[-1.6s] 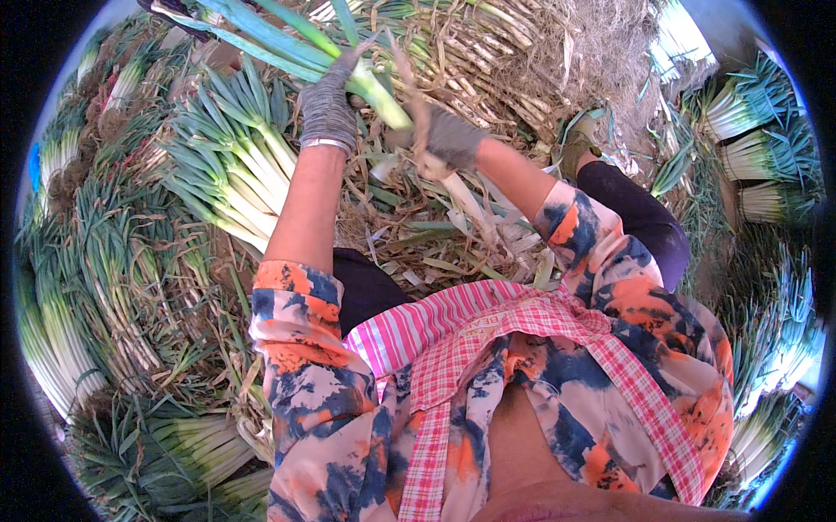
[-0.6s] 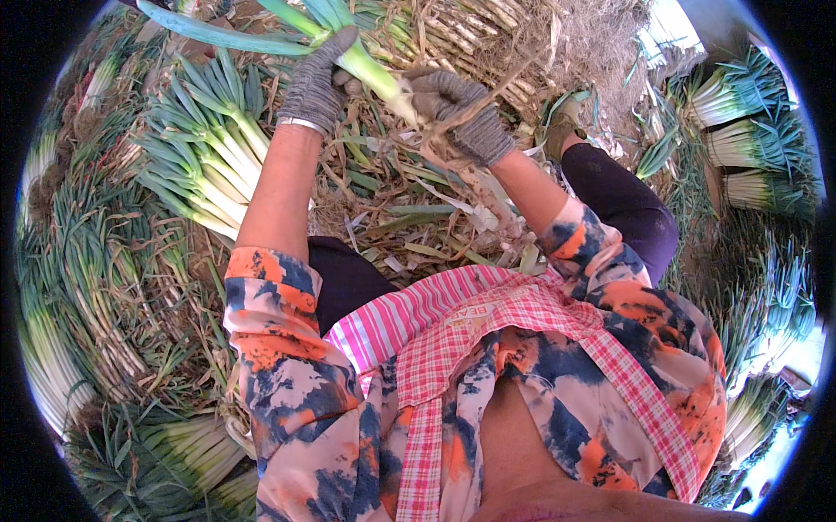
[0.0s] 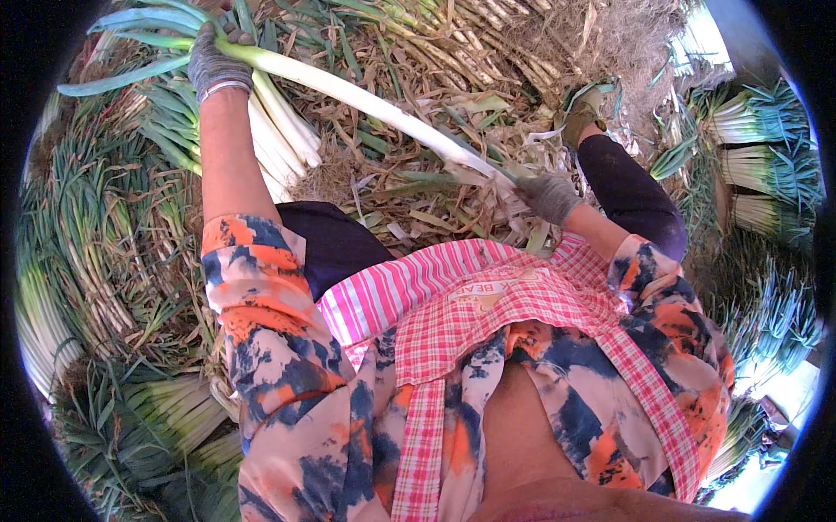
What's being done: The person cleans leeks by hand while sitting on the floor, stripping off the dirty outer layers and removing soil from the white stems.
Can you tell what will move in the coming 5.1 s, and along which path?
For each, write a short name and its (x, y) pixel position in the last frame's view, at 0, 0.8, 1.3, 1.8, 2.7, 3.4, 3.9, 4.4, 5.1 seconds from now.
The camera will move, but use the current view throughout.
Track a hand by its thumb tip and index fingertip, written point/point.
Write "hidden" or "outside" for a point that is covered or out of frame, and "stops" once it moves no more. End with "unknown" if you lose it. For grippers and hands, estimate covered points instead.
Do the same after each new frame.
leek with white stem: (333, 87) (302, 103) (322, 73) (301, 77) (358, 116) (342, 118) (248, 124) (186, 171) (181, 173)
left hand: (207, 28)/(215, 28) (157, 87)/(177, 77) (225, 24)/(236, 25) (196, 37)/(225, 20) (272, 18)/(237, 29) (211, 37)/(225, 40) (136, 79)/(146, 80) (95, 132)/(108, 117) (263, 176)/(237, 179)
right hand: (524, 195)/(517, 184) (511, 214)/(503, 193) (390, 114)/(381, 71) (441, 178)/(431, 161) (476, 230)/(465, 220) (493, 217)/(488, 191) (360, 183)/(341, 138) (286, 217)/(265, 162) (250, 181)/(243, 137)

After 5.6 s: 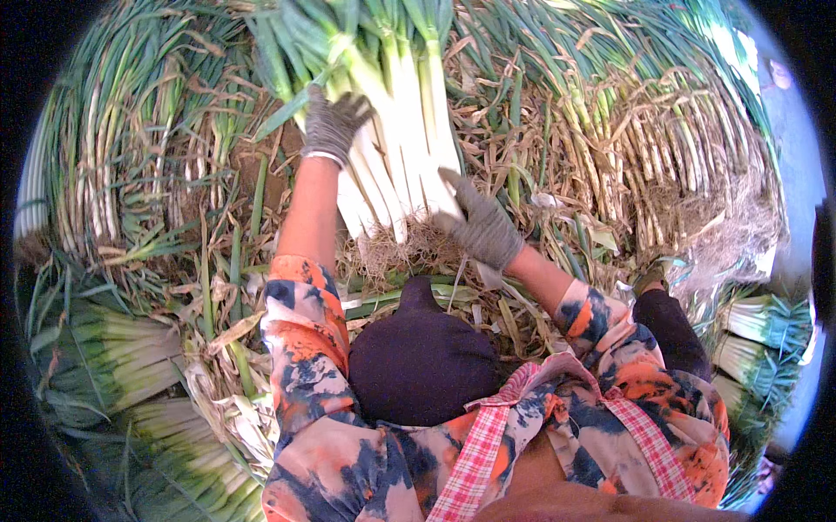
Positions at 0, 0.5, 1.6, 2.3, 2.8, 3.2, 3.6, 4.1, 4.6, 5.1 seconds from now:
thick leek with white stem: hidden hidden (563, 115) (644, 140) (690, 150) (686, 184) (675, 172) (699, 168) (583, 154) (472, 134)
left hand: (311, 86)/(333, 92) outside (382, 68)/(353, 30) (626, 77)/(605, 80) (659, 258)/(662, 242) (688, 81)/(669, 69) (669, 54)/(657, 44) (643, 311)/(635, 298) (604, 30)/(594, 38) outside
right hand: (436, 218)/(447, 171) (397, 208)/(409, 162) (575, 198)/(589, 182) (624, 289)/(634, 246) (665, 289)/(659, 265) (651, 325)/(677, 287) (639, 345)/(641, 302) (680, 285)/(682, 266) (665, 313)/(687, 275) (617, 376)/(617, 355)

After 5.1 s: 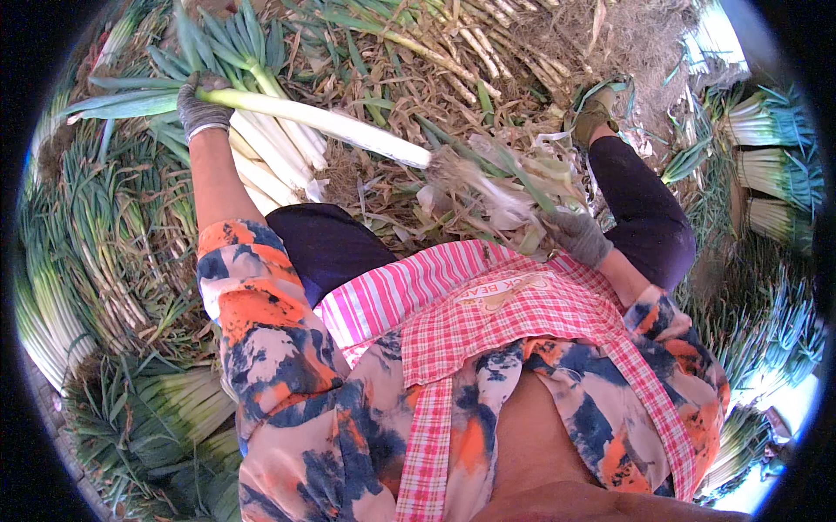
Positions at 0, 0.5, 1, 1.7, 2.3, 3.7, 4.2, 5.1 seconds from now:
thick leek with white stem: (303, 115) (338, 94) (333, 119) (322, 86) (323, 85) (242, 117) (222, 165) (244, 128)
left hand: (196, 73)/(202, 76) (206, 38)/(221, 30) (212, 81)/(218, 81) (221, 65)/(230, 65) (208, 59)/(213, 65) (246, 181)/(232, 192) (274, 199)/(247, 195) (256, 192)/(242, 197)
right hand: (545, 233)/(534, 212) (377, 114)/(363, 89) (555, 221)/(549, 220) (413, 110)/(412, 89) (547, 188)/(548, 160) (214, 138)/(207, 103) (189, 173)/(194, 139) (240, 182)/(235, 162)

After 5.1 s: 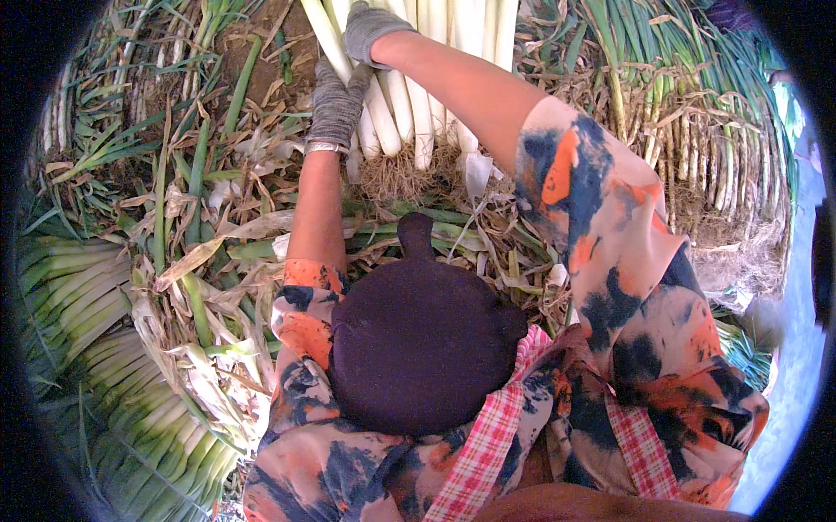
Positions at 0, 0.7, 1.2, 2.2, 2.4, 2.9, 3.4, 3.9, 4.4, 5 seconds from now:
leek with long green leaves: hidden hidden hidden hidden (630, 125) (630, 125) (593, 145) (709, 228) (717, 208) (664, 205)
left hand: (369, 72)/(331, 60) (357, 73)/(334, 51) (365, 74)/(324, 41) (353, 74)/(309, 38) (341, 66)/(294, 33) (299, 64)/(273, 53) (290, 70)/(265, 58) (325, 103)/(290, 67) (763, 194)/(749, 167) (745, 154)/(725, 139)
right hand: (351, 43)/(358, 17) (345, 34)/(350, 24) (411, 91)/(407, 83) (344, 71)/(335, 45) (480, 151)/(476, 137) (604, 170)/(606, 165) (588, 211)/(580, 187) (643, 325)/(650, 280) (639, 346)/(651, 300) (610, 315)/(613, 290)

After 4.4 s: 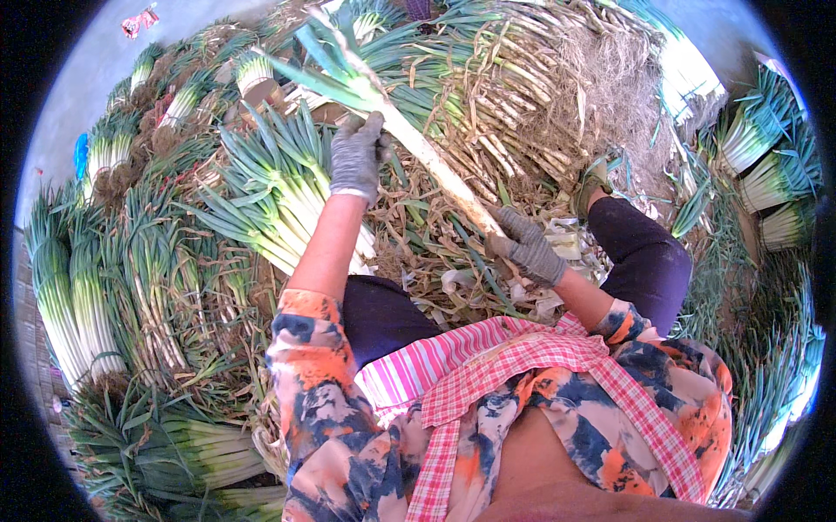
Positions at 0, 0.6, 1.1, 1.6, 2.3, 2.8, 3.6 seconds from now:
leek with long green leaves: (415, 144) (422, 177) (422, 190) (415, 188) (419, 168) (376, 198) (358, 215)
left hand: (382, 118)/(380, 120) (377, 120)/(383, 124) (380, 125)/(383, 127) (367, 124)/(372, 125) (383, 135)/(384, 140) (281, 145)/(289, 143) (249, 192)/(259, 192)
right hand: (494, 243)/(487, 212) (498, 249)/(494, 234) (407, 159)/(409, 156) (464, 207)/(460, 201) (437, 185)/(438, 166) (513, 258)/(513, 244) (544, 260)/(538, 255)

